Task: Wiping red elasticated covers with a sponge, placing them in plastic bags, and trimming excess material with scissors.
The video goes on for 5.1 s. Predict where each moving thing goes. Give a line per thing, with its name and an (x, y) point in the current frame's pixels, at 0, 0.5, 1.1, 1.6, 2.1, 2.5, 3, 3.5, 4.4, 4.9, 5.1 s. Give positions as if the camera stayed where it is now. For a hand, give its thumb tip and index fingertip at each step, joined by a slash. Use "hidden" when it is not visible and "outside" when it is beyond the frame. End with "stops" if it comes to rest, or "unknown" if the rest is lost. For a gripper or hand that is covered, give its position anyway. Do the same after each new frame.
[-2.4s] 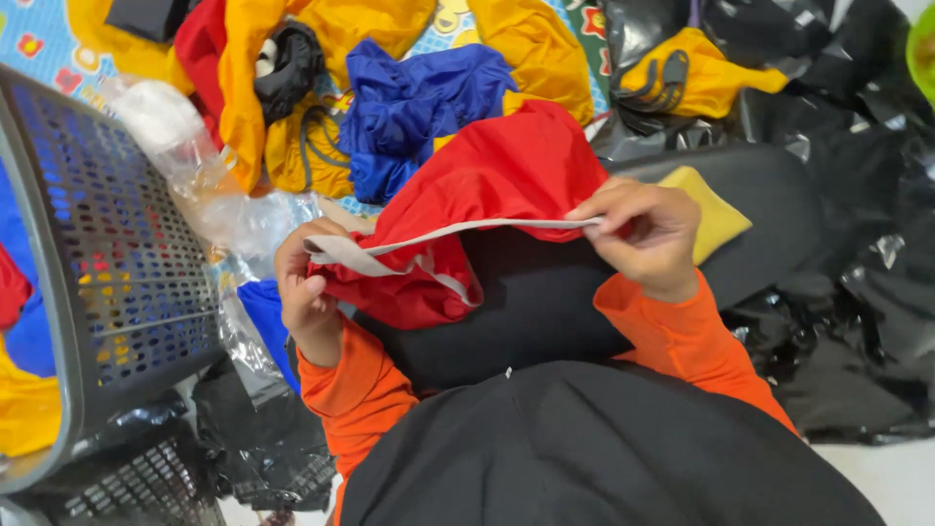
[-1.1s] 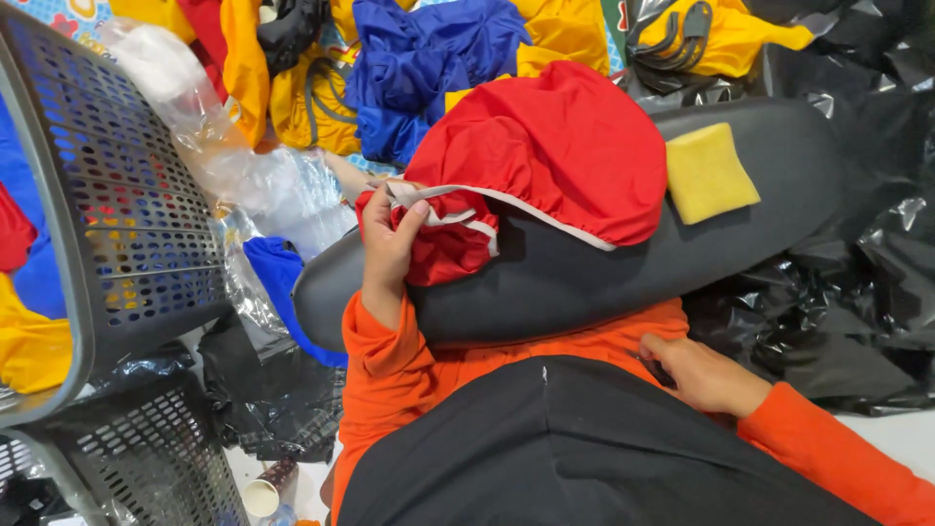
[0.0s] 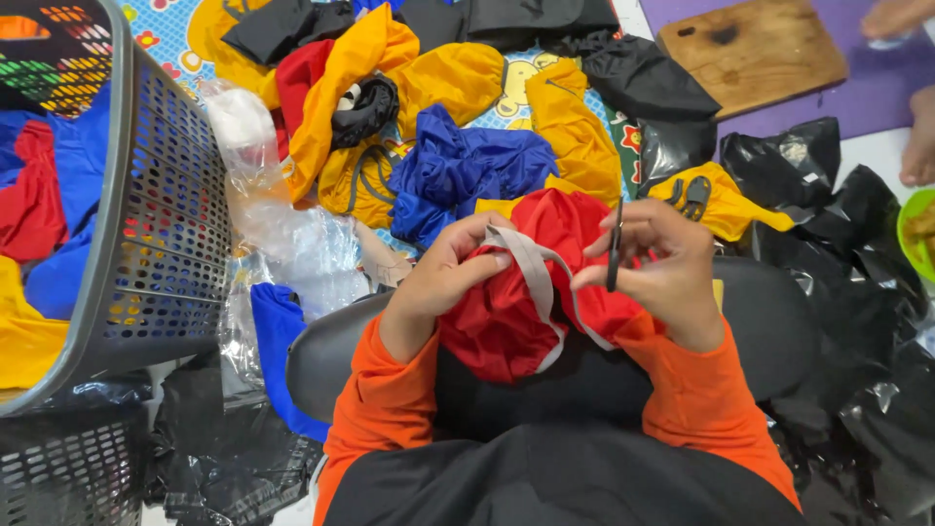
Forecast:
red elasticated cover with white trim: (533, 285) (530, 265) (535, 255) (537, 250) (549, 229) (548, 229) (550, 230) (551, 231) (550, 236) stops
black-handled scissors: (615, 245) (665, 236) (689, 206) (715, 227) (584, 294) (584, 287) (584, 289) (583, 282) (577, 283) (578, 290) (578, 293)
left hand: (512, 258)/(522, 243) (495, 264)/(489, 251) (494, 266)/(482, 266) (503, 247)/(484, 257) (524, 265)/(497, 269) (534, 284)/(509, 276) (536, 277)/(513, 268) (533, 268)/(516, 259) (533, 271)/(516, 267) stops
right hand: (568, 279)/(600, 222) (605, 276)/(633, 236) (648, 239)/(669, 206) (661, 212)/(684, 206) (630, 321)/(570, 336) (617, 319)/(572, 328) (619, 311)/(580, 336) (607, 306)/(579, 323) (595, 304)/(577, 320) (593, 321)/(571, 325) (589, 325)/(573, 327)

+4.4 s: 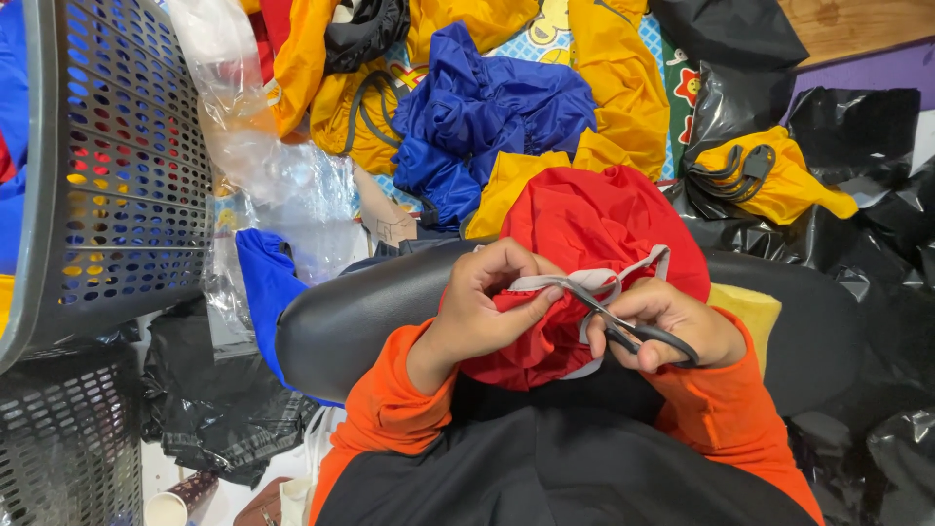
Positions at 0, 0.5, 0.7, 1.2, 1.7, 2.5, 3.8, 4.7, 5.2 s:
black-handled scissors: (617, 321) (613, 324) (613, 326) (668, 357) (620, 339) (619, 335) (612, 321) stops
left hand: (562, 296)/(542, 291) (557, 299)/(536, 296) (557, 303)/(539, 297) (556, 288)/(528, 286) (548, 291)/(525, 278) (552, 296)/(534, 285) (561, 288)/(538, 285) (556, 290)/(536, 287) (558, 296)/(536, 293)
right hand: (639, 363)/(609, 360) (630, 372)/(598, 359) (624, 373)/(600, 361) (701, 416)/(653, 385) (639, 397)/(603, 362) (660, 393)/(605, 370) (622, 377)/(602, 355) (607, 368)/(598, 352) (604, 368)/(589, 348)

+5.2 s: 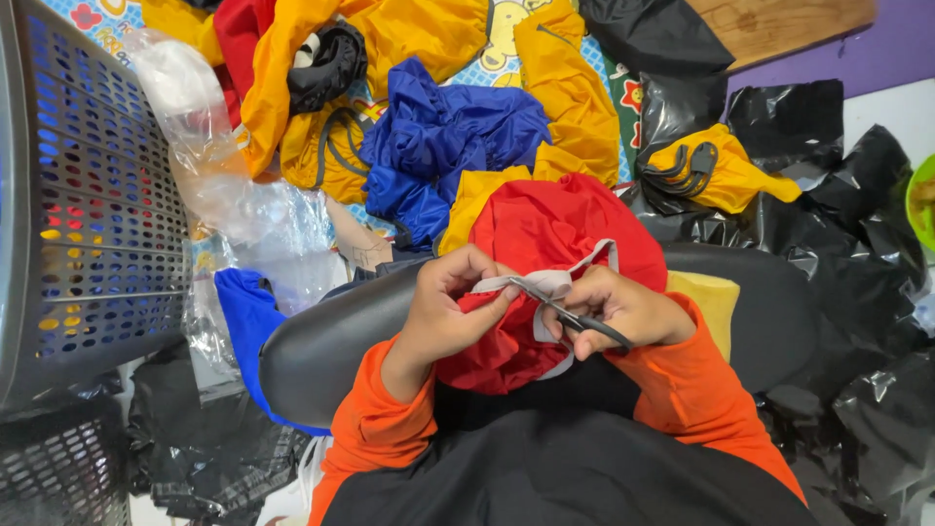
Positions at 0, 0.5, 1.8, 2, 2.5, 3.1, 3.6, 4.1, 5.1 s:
red elasticated cover with white trim: (552, 263) (538, 273) (492, 261) (516, 256) (569, 254) (508, 241) (536, 236) (524, 244) (549, 227)
black-handled scissors: (567, 314) (636, 284) (690, 222) (681, 262) (761, 216) (690, 204) (706, 190) (812, 215) (800, 237)
left hand: (519, 293)/(498, 292) (507, 282)/(488, 286) (374, 218)/(378, 216) (432, 240)/(434, 227) (508, 365)/(510, 282) (365, 241)/(362, 235) (436, 275)/(439, 252) (440, 231)/(442, 223) (470, 282)/(479, 277)
right hand: (569, 357)/(556, 341) (589, 337)/(584, 294) (628, 214)/(657, 198) (625, 255)/(700, 209) (715, 204)/(734, 198) (643, 214)/(651, 206) (663, 203)/(678, 186) (778, 231)/(813, 171) (770, 218)/(794, 205)

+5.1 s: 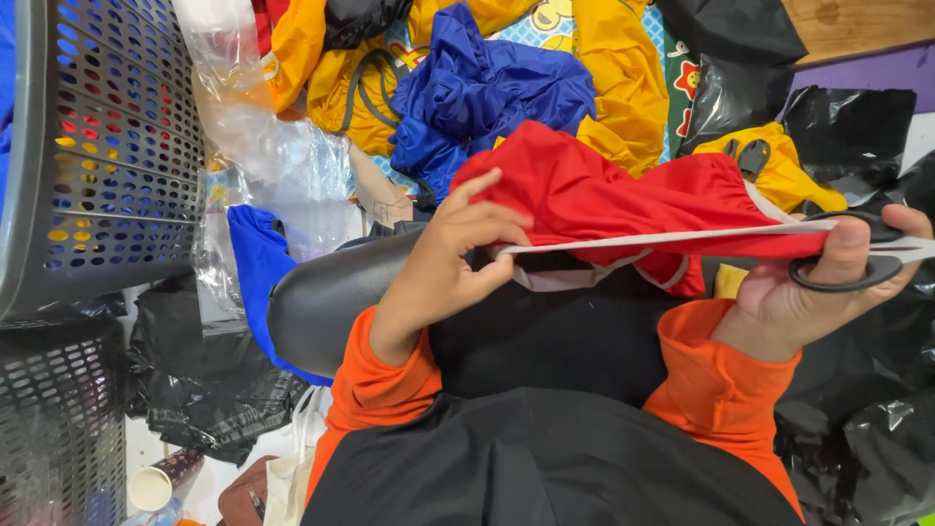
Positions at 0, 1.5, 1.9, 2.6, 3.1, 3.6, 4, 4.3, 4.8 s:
red elasticated cover with white trim: (606, 205) (562, 178) (561, 173) (564, 170) (567, 171) (563, 169) (562, 167) (562, 167) (554, 167)
black-handled scissors: (884, 251) (573, 278) (572, 267) (573, 266) (575, 265) (575, 261) (578, 257) (577, 255) (630, 251)
left hand: (512, 252)/(524, 248) (568, 250)/(569, 223) (548, 237)/(544, 221) (546, 234)/(554, 228) (555, 242)/(557, 233) (557, 239)/(555, 226) (554, 235)/(551, 219) (554, 235)/(554, 219) (543, 228)/(542, 217)
right hand: (856, 227)/(882, 216) (529, 296)/(569, 264) (547, 274)/(582, 249) (586, 268)/(582, 244) (585, 265)/(585, 243) (549, 263)/(582, 246) (551, 265)/(583, 245) (550, 262)/(581, 245) (588, 247)/(614, 227)

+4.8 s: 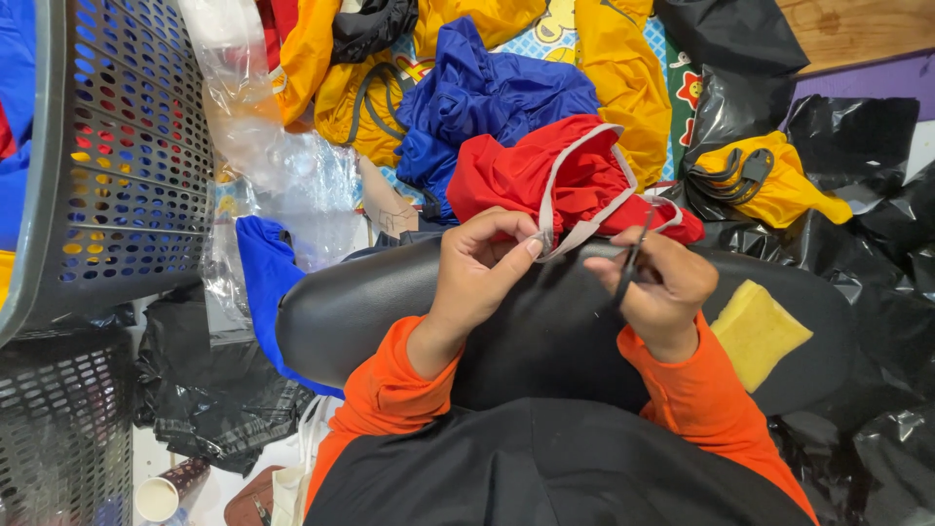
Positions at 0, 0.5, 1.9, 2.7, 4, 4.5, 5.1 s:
red elasticated cover with white trim: (555, 181) (560, 197) (630, 220) (578, 195) (626, 202) (594, 196) (610, 206)
black-handled scissors: (631, 263) (631, 277) (860, 281) (688, 283) (837, 225) (642, 283) (830, 304)
left hand: (544, 241)/(543, 230) (577, 285)/(588, 276) (526, 287)/(526, 261) (482, 210)/(524, 183) (478, 225)/(499, 223) (568, 266)/(560, 276) (501, 248)/(514, 229)
right hand: (590, 259)/(615, 239) (571, 290)/(611, 223) (807, 255)/(848, 246) (626, 253)/(646, 239) (800, 179)/(835, 176) (599, 259)/(604, 243) (778, 259)/(832, 265)

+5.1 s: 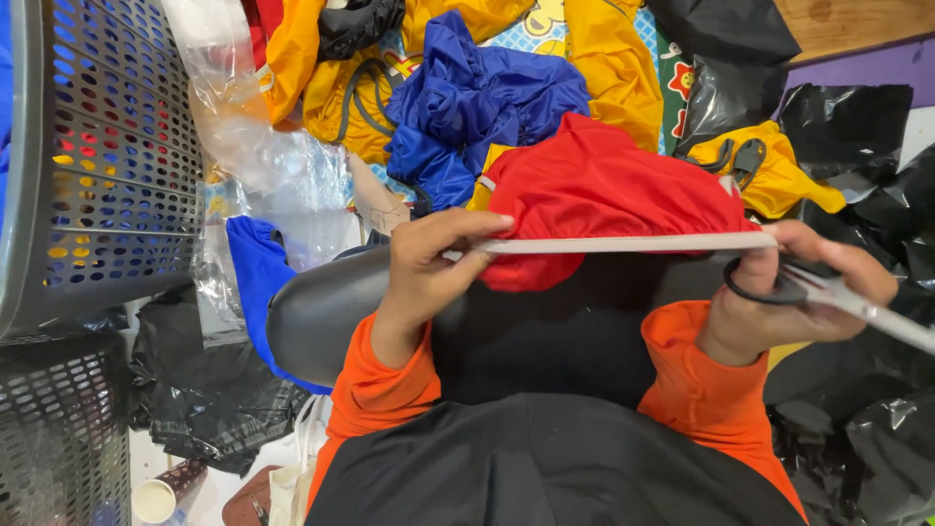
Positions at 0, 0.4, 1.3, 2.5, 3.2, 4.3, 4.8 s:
red elasticated cover with white trim: (602, 197) (578, 212) (555, 179) (545, 202) (499, 264) (528, 188) (503, 179)
black-handled scissors: (825, 292) (804, 209) (628, 293) (602, 244) (583, 300) (603, 243) (595, 276)
left hand: (493, 243)/(506, 223) (476, 227)/(504, 204) (503, 241)/(456, 138) outside/(616, 506) outside/(630, 513) (527, 258)/(516, 249) (486, 226)/(446, 254)
right hand: (772, 248)/(828, 252) (751, 225)/(762, 209) (560, 279)/(591, 253) (556, 276)/(551, 252) (603, 381)/(559, 360) (569, 294)/(556, 243) (537, 251)/(552, 238)

